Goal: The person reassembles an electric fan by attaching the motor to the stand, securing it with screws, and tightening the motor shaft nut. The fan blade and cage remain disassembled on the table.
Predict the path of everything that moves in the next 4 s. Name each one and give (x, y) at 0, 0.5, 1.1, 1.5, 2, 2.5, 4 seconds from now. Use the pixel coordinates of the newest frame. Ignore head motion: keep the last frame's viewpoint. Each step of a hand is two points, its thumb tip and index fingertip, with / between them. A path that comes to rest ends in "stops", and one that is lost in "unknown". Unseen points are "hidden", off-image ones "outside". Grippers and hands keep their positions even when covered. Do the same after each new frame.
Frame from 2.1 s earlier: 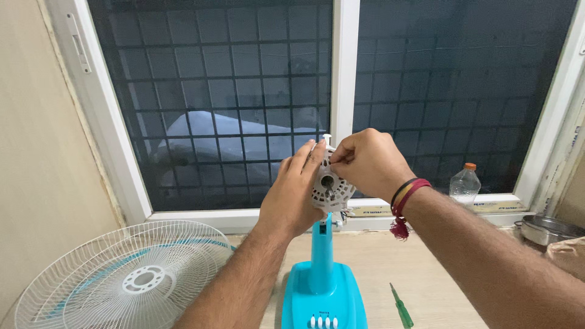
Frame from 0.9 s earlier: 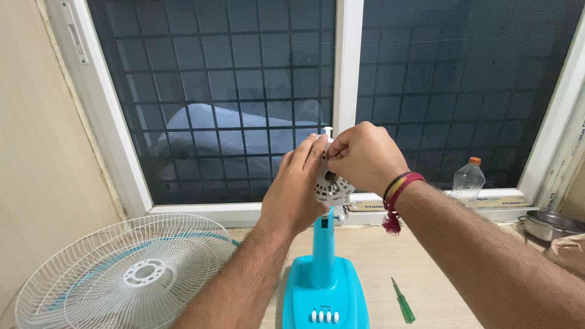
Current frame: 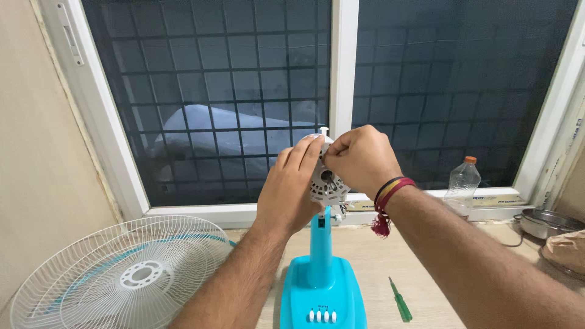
white fan motor housing: (325, 175) (324, 171) (323, 169) (327, 167) (326, 169) (324, 168) (319, 160)
green screwdriver: (399, 301) (399, 301) (399, 301) (399, 301) (396, 264) (362, 175) hidden
left hand: (318, 208)/(322, 138) (318, 190)/(322, 141) (321, 154)/(322, 139) (323, 154)/(324, 137) (320, 153)/(324, 138) (316, 151)/(321, 136) (341, 159)/(324, 138)
right hand: (330, 159)/(329, 159) (329, 158)/(330, 162) (335, 157)/(329, 160) (375, 260)/(392, 259) (393, 259)/(392, 270) (343, 166)/(348, 161) (338, 170)/(344, 149)

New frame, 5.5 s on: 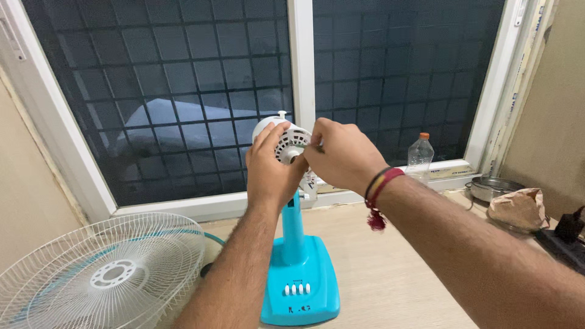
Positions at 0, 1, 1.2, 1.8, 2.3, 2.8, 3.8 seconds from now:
right hand: (310, 148)/(316, 143) (313, 154)/(316, 152) (310, 150)/(316, 148) (303, 155)/(308, 140) (302, 159)/(304, 145) (309, 155)/(310, 154) (303, 157)/(303, 141)

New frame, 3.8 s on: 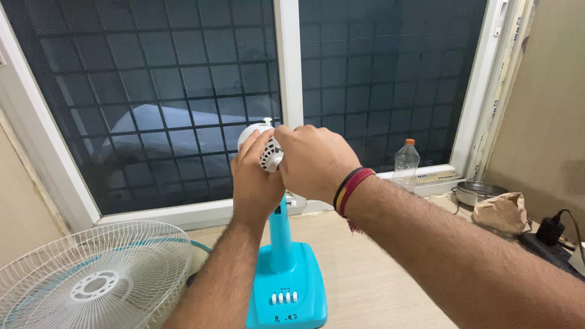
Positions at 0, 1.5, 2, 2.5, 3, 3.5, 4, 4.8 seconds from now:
green screwdriver: hidden hidden hidden hidden (305, 189) (292, 180) (295, 179) (302, 160)
left hand: (292, 157)/(273, 134) (291, 158)/(270, 133) (282, 160)/(271, 133) (284, 164)/(268, 132) (272, 161)/(270, 131) (259, 152)/(253, 148) (260, 151)/(254, 141) (270, 141)/(267, 141)
right hand: (288, 162)/(289, 146) (290, 157)/(294, 158) (295, 167)/(298, 168) (287, 153)/(290, 163) (297, 174)/(294, 184) (278, 170)/(276, 177) (283, 170)/(280, 181) (299, 161)/(300, 159)

